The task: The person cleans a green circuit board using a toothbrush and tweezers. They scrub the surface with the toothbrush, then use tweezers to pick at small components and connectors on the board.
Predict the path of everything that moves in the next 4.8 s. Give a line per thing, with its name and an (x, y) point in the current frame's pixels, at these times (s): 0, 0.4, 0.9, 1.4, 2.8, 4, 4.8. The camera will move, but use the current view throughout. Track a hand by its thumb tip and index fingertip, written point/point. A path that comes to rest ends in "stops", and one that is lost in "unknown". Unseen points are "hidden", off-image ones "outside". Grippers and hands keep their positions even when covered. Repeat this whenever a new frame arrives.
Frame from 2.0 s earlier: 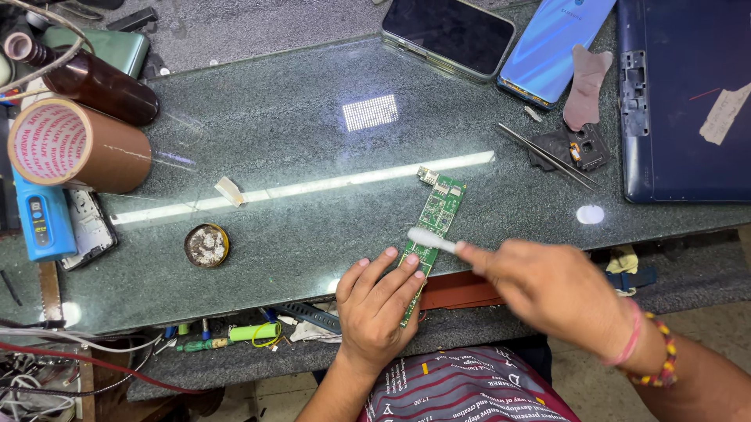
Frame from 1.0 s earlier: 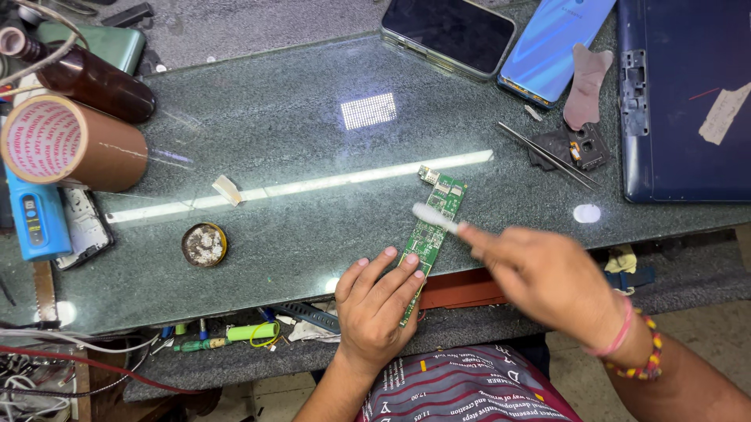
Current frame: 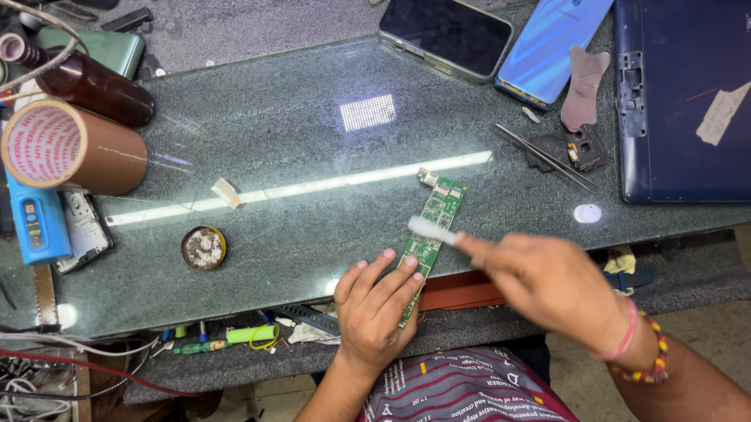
white and yellow toothbrush: (459, 240) (460, 234) (469, 228) (451, 257) (466, 224) (462, 237) (448, 254)

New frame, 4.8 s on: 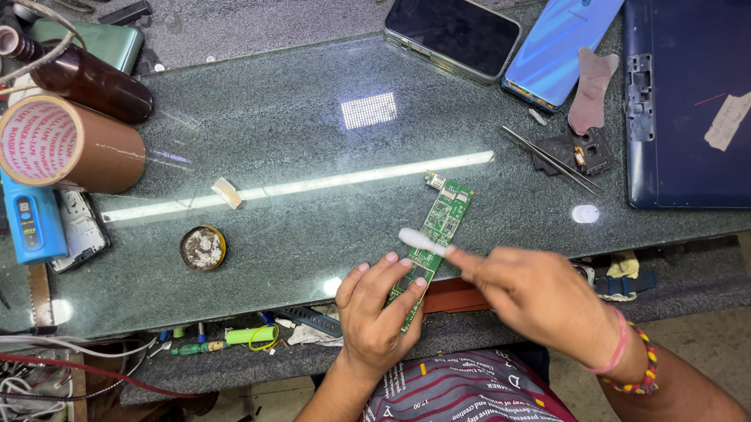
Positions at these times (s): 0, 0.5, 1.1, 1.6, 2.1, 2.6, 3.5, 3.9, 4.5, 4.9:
green circuit board: (429, 252) (428, 251) (429, 253) (429, 251) (426, 250) (426, 247) (424, 247) (423, 248) (420, 246) (414, 251)
white and yellow toothbrush: (448, 253) (460, 238) (459, 254) (466, 248) (459, 255) (453, 265) (480, 228) (465, 240) (463, 230) (457, 245)
left hand: (419, 293)/(422, 282) (419, 292)/(421, 281) (420, 293)/(421, 281) (420, 291)/(422, 282) (418, 290)/(420, 280) (418, 290)/(420, 279) (416, 291)/(418, 280) (416, 291)/(417, 281) (440, 336)/(418, 280) (452, 314)/(430, 250)
right hand: (486, 274)/(453, 242) (483, 278)/(453, 246) (489, 284)/(460, 255) (494, 280)/(466, 249) (494, 288)/(461, 257) (489, 288)/(456, 254) (502, 260)/(480, 230) (492, 266)/(467, 235) (482, 255)/(464, 227) (477, 267)/(460, 239)

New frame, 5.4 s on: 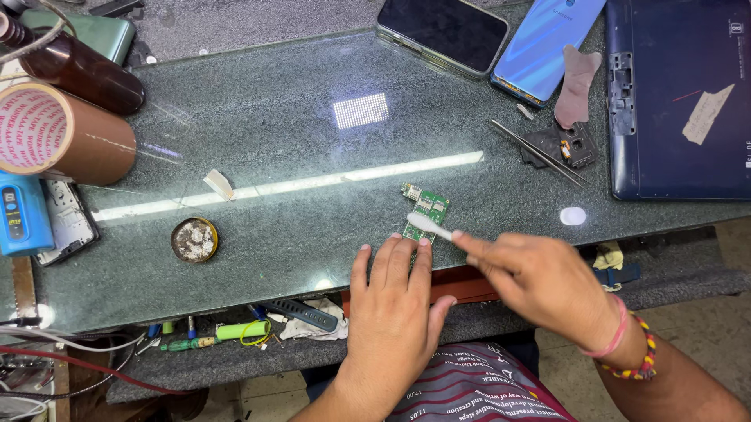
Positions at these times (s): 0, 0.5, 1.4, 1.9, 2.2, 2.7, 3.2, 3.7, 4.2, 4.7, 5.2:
green circuit board: (411, 246) (412, 247) (412, 249) (409, 252) (410, 254) (403, 258) stops
white and yellow toothbrush: (455, 238) (469, 234) (511, 289) (467, 291) stops
metal tweezers: (537, 152) (537, 152) (537, 152) (543, 152) (545, 152) (544, 159) (539, 166) (585, 169) (588, 243) (517, 293) (504, 295)
left hand: (452, 305)/(424, 244) (450, 304)/(422, 244) (414, 283)/(420, 253) (413, 291)/(423, 259) (408, 286)/(422, 257) (405, 289)/(427, 256) (430, 279)/(432, 250) (445, 278)/(438, 240) (448, 281)/(437, 240) (453, 284)/(439, 240) (451, 281)/(448, 239)
right hand: (480, 260)/(458, 232) (481, 254)/(463, 227) (540, 296)/(526, 273) (556, 177)/(565, 143) (551, 177)/(566, 146) (550, 174)/(554, 153) (536, 173)/(544, 160) (574, 188)/(575, 190) (531, 247)/(558, 233) (478, 273)/(500, 277) (468, 273)/(488, 282)

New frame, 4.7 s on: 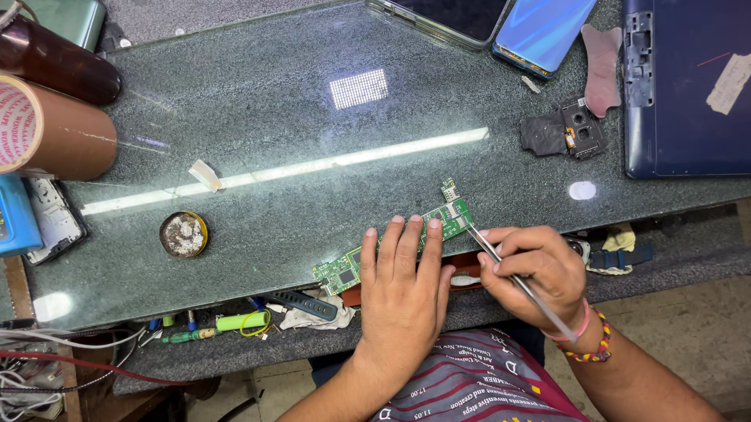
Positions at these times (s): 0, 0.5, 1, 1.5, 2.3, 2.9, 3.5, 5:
green circuit board: (394, 246) (394, 247) (394, 248) (393, 249) (393, 249) (398, 253) (401, 259) (401, 262)
metal tweezers: (519, 281) (503, 285) (511, 283) (508, 284) (508, 285) (501, 291) stops
left hand: (451, 270)/(436, 224) (450, 266)/(445, 223) (449, 268)/(447, 227) (447, 268)/(448, 231) (446, 264)/(448, 233) (432, 269)/(434, 225) stops
right hand: (478, 258)/(501, 263) (467, 258)/(487, 268) (473, 257)/(490, 263) (470, 257)/(489, 262) (472, 258)/(491, 260) (465, 263)/(482, 266) (463, 259)/(480, 263) (461, 267)/(464, 262)

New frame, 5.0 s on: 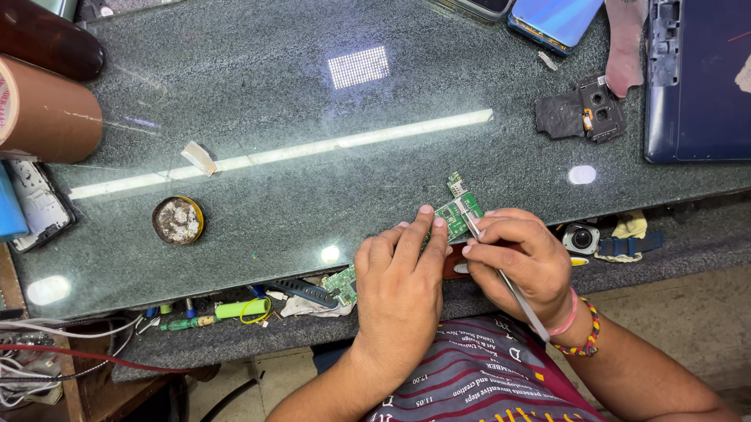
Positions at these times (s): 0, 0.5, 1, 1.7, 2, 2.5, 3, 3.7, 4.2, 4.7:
right hand: (466, 254)/(470, 249) (465, 249)/(473, 244) (462, 242)/(474, 248) (463, 244)/(471, 247) (467, 244)/(475, 244) (461, 245)/(473, 239) (465, 245)/(462, 239) (465, 242)/(468, 235) (463, 240)/(465, 233) (460, 240)/(461, 235)

